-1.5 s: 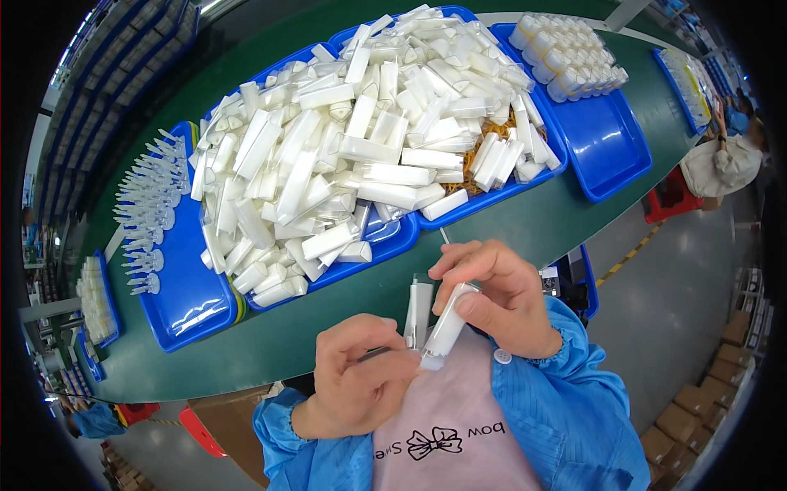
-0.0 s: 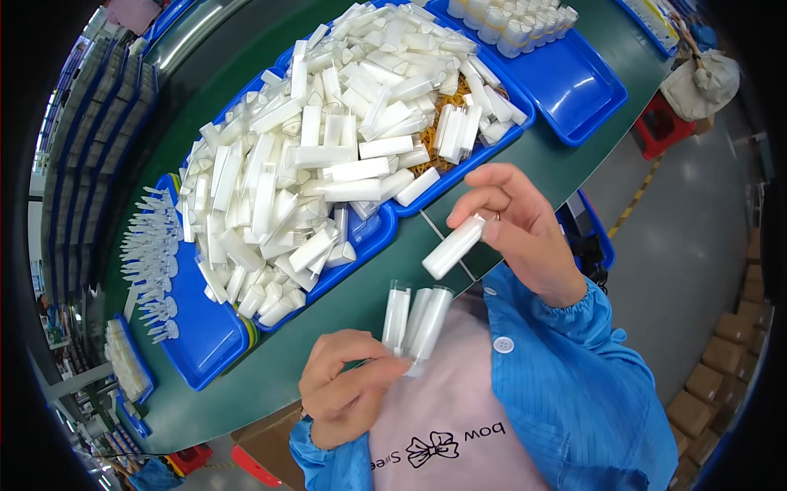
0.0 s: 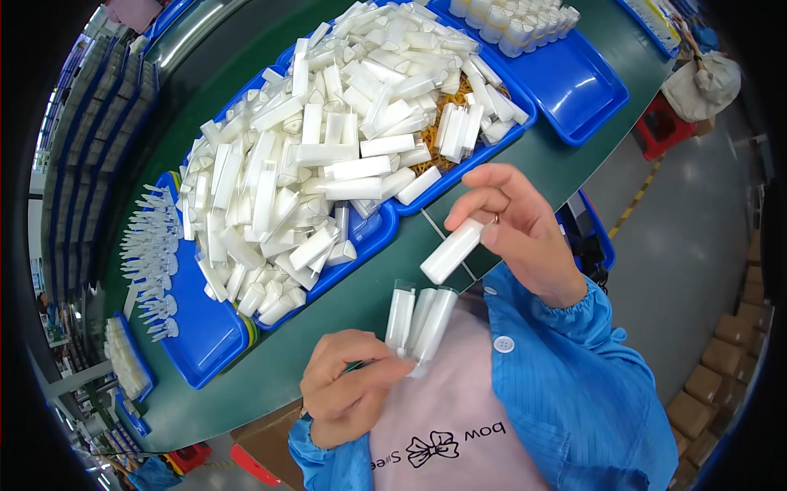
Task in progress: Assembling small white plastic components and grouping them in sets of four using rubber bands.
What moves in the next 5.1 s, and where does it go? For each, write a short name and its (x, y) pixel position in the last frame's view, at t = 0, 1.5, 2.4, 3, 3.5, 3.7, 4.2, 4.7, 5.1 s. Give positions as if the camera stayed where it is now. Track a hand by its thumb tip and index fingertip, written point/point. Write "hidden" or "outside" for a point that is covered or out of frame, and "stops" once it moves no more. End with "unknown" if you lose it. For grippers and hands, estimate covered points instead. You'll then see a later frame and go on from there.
pronged plastic holder with white tubes: (417, 334) (424, 345) (314, 326) (360, 321) (359, 301) (301, 359) (269, 378) (310, 356) (352, 369)
white plastic tube: (451, 250) (441, 336) hidden hidden hidden hidden hidden hidden hidden
yellow rubber band: hidden hidden hidden (388, 274) (386, 283) (385, 287) (369, 325) hidden hidden
left hand: (394, 372)/(404, 360) (424, 395)/(430, 394) (288, 314)/(330, 285) (424, 326)/(381, 256) (396, 292)/(371, 264) (386, 321)/(348, 291) (251, 297)/(310, 299) (372, 305)/(303, 241) (350, 302)/(353, 227)
right hand: (483, 229)/(465, 175) (443, 337)/(431, 313) (474, 95)/(476, 93) (406, 263)/(410, 256) (386, 348)/(370, 348) (391, 325)/(371, 317) (469, 348)/(430, 337) (405, 308)/(353, 233) (401, 325)/(375, 302)

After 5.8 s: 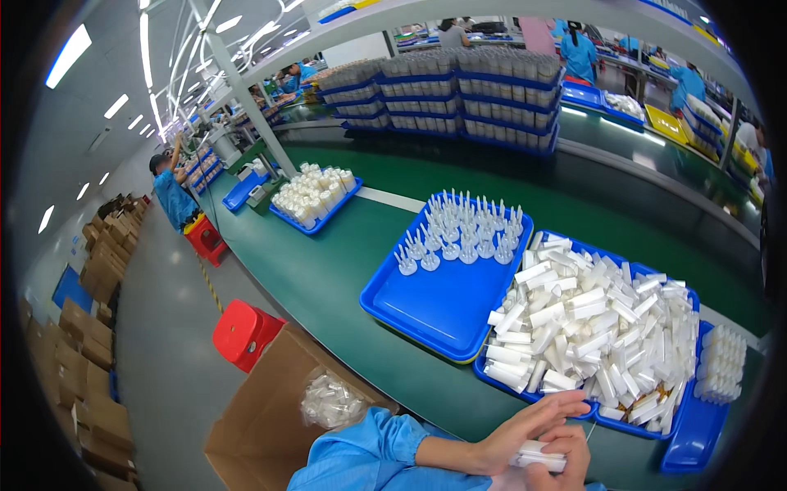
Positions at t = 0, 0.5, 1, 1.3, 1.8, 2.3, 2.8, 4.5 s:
pronged plastic holder with white tubes: (539, 458) (584, 458) (617, 455) (710, 440) (723, 408) (723, 404) stops
pronged plastic holder with white tubes: hidden hidden hidden (371, 259) (396, 272) (395, 274) (406, 289) (555, 453)
left hand: (554, 403)/(583, 395) (409, 287)/(415, 282) (385, 257)/(383, 250) (366, 263)/(364, 257) (388, 280)/(387, 274) (388, 283)/(387, 275) (394, 295)/(394, 286) (538, 459)/(547, 448)
right hand: (532, 466)/(545, 446) (599, 457)/(610, 450) (613, 456)/(629, 446) unknown

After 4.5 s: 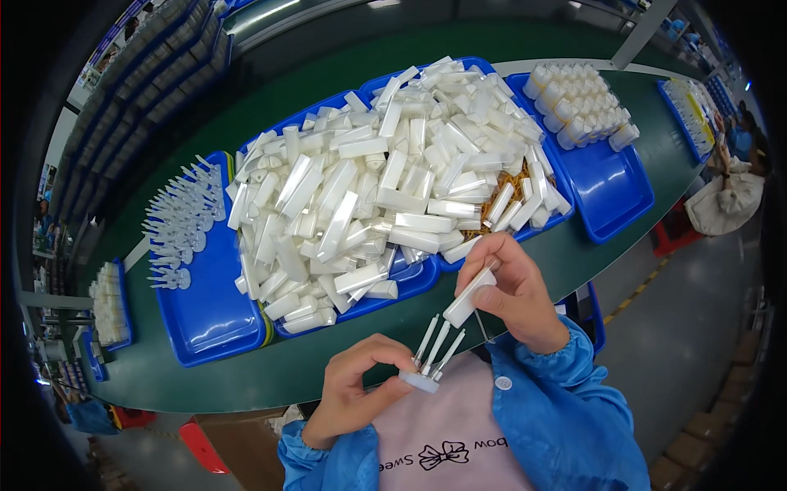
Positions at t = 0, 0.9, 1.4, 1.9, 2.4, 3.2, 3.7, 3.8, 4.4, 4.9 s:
pronged plastic holder with white tubes: (429, 361) (338, 346) (274, 347) (393, 361) (409, 360) (408, 369) (298, 329) (300, 332) (392, 365) (405, 371)
white plastic tube: (470, 297) (338, 332) (268, 335) (407, 351) (423, 350) hidden hidden hidden hidden hidden
white plastic tube: hidden hidden hidden (444, 279) (430, 287) (423, 359) (299, 317) (306, 317) (405, 357) (418, 366)
white plastic tube: hidden hidden hidden (384, 292) (384, 292) (384, 292) (384, 292) (380, 298) (426, 305) (419, 325)
left hand: (414, 381)/(411, 365) (336, 365)/(321, 359) (279, 370)/(265, 364) (380, 388)/(386, 383) (392, 387)/(405, 381) (398, 393)/(401, 378) (302, 359)/(290, 347) (300, 361)/(289, 347) (377, 393)/(377, 391) (384, 407)/(401, 394)
right hand: (472, 296)/(469, 258) (402, 321)/(394, 290) (439, 314)/(420, 299) (442, 287)/(443, 237) (428, 297)/(425, 243) (424, 342)/(413, 322) (411, 309)/(393, 279) (410, 303)/(393, 283) (446, 297)/(431, 290) (433, 326)/(423, 321)

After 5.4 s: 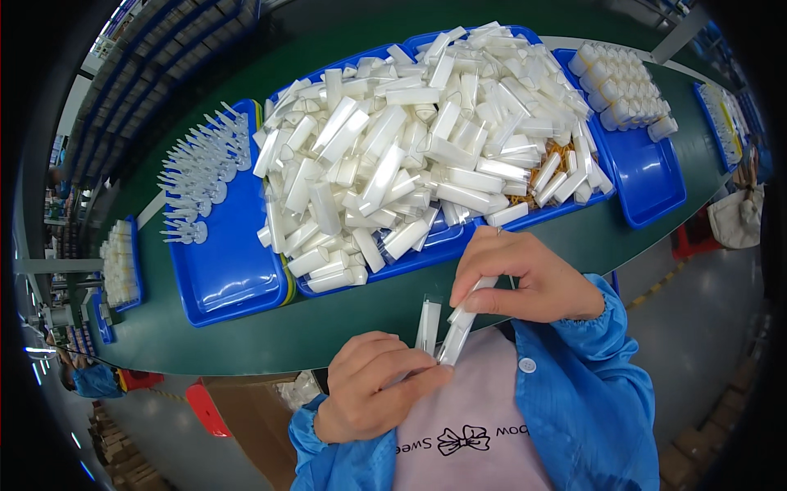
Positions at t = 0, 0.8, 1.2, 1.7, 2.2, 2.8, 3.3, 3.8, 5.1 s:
pronged plastic holder with white tubes: (439, 341) (435, 336) (332, 305) (341, 309) (425, 328) (435, 329) (434, 337) (416, 325) (384, 327)
white plastic tube: (472, 301) (447, 326) (334, 283) (344, 293) (442, 316) (453, 318) (463, 304) hidden hidden
white plastic tube: hidden hidden hidden (423, 252) (452, 249) (443, 278) (435, 330) (418, 315) hidden
left hand: (434, 378)/(442, 370) (418, 355)/(410, 340) (327, 336)/(314, 329) (337, 340)/(325, 334) (409, 372)/(424, 365) (421, 378)/(435, 369) (419, 377)/(401, 357) (409, 347)/(447, 288) (390, 334)/(403, 314)
right hand: (471, 308)/(463, 302) (453, 335)/(435, 324) (418, 259)/(397, 242) (433, 262)/(425, 242) (462, 235)/(454, 190) (451, 268)/(446, 236) (442, 332)/(430, 293) (453, 369)/(426, 290) (564, 159)/(570, 160)

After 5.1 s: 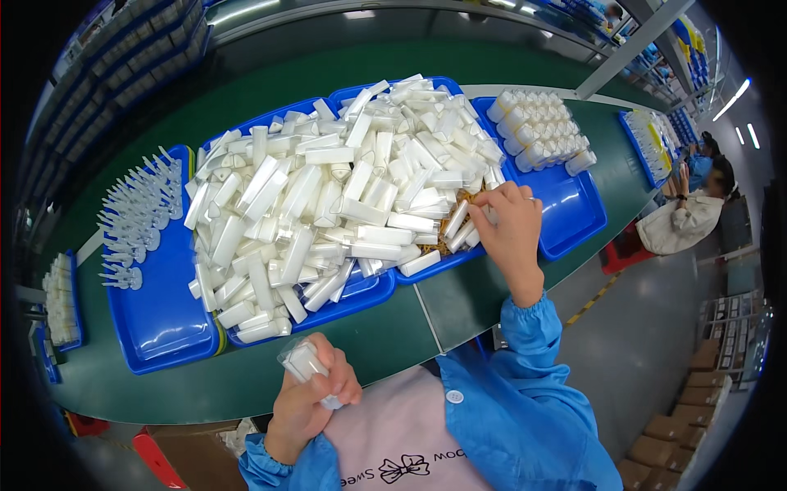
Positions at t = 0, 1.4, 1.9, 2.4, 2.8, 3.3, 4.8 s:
pronged plastic holder with white tubes: (310, 373) (367, 367) (291, 367) (339, 373) (372, 345) (397, 344) (571, 167)
yellow rubber band: hidden hidden (360, 383) (373, 360) (381, 344) (397, 345) hidden
left hand: (316, 379)/(327, 360) (388, 389)/(385, 360) (259, 369)/(288, 350) (350, 363)/(300, 308) (375, 399)/(301, 306) (362, 383)/(342, 331) (144, 296)/(140, 279)
right hand: (476, 204)/(481, 205) (372, 438)/(370, 426) (474, 420)/(438, 421) (365, 394)/(329, 355) (400, 363)/(393, 331) (410, 370)/(406, 331) (504, 229)/(503, 195)

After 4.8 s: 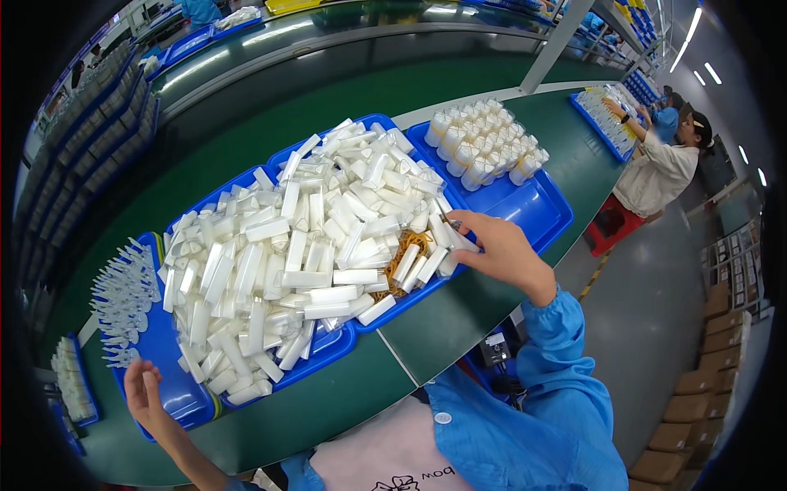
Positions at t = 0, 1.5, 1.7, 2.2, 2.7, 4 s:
pronged plastic holder with white tubes: hidden (311, 427) (356, 416) (363, 411) (360, 409) (356, 389)
white plastic tube: (461, 241) (420, 333) (399, 347) (397, 360) (397, 371) (364, 376)
white plastic tube: hidden (396, 334) (396, 334) (396, 334) (396, 334) (415, 332)
left hand: (145, 373)/(138, 357) (308, 449)/(294, 435) (352, 439)/(344, 424) (359, 433)/(353, 418) (359, 427)/(352, 413) (355, 417)/(342, 398)
right hand: (459, 255)/(452, 222) (438, 324)/(423, 309) (416, 335)/(400, 308) (413, 347)/(392, 318) (407, 360)/(391, 340) (433, 338)/(429, 318)

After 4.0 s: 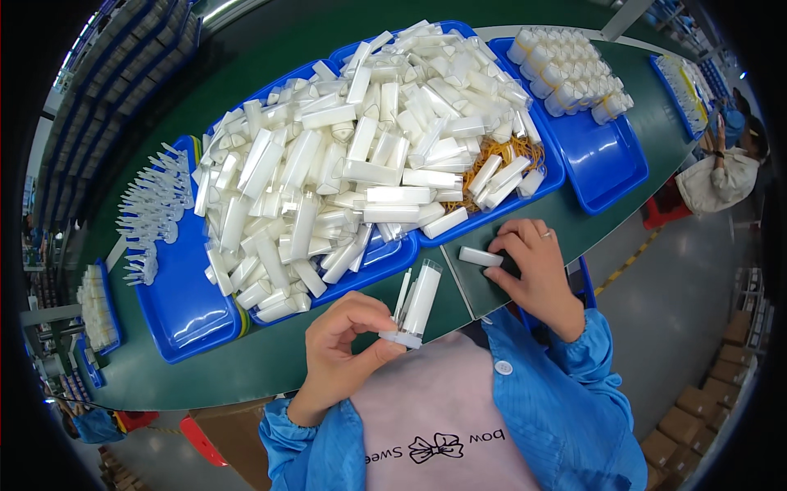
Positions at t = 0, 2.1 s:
pronged plastic holder with white tubes: (409, 314) (306, 336)
white plastic tube: (481, 257) (312, 322)
left hand: (402, 349)/(392, 324) (310, 363)/(295, 354)
right hand: (497, 267)/(498, 243) (379, 264)/(382, 237)

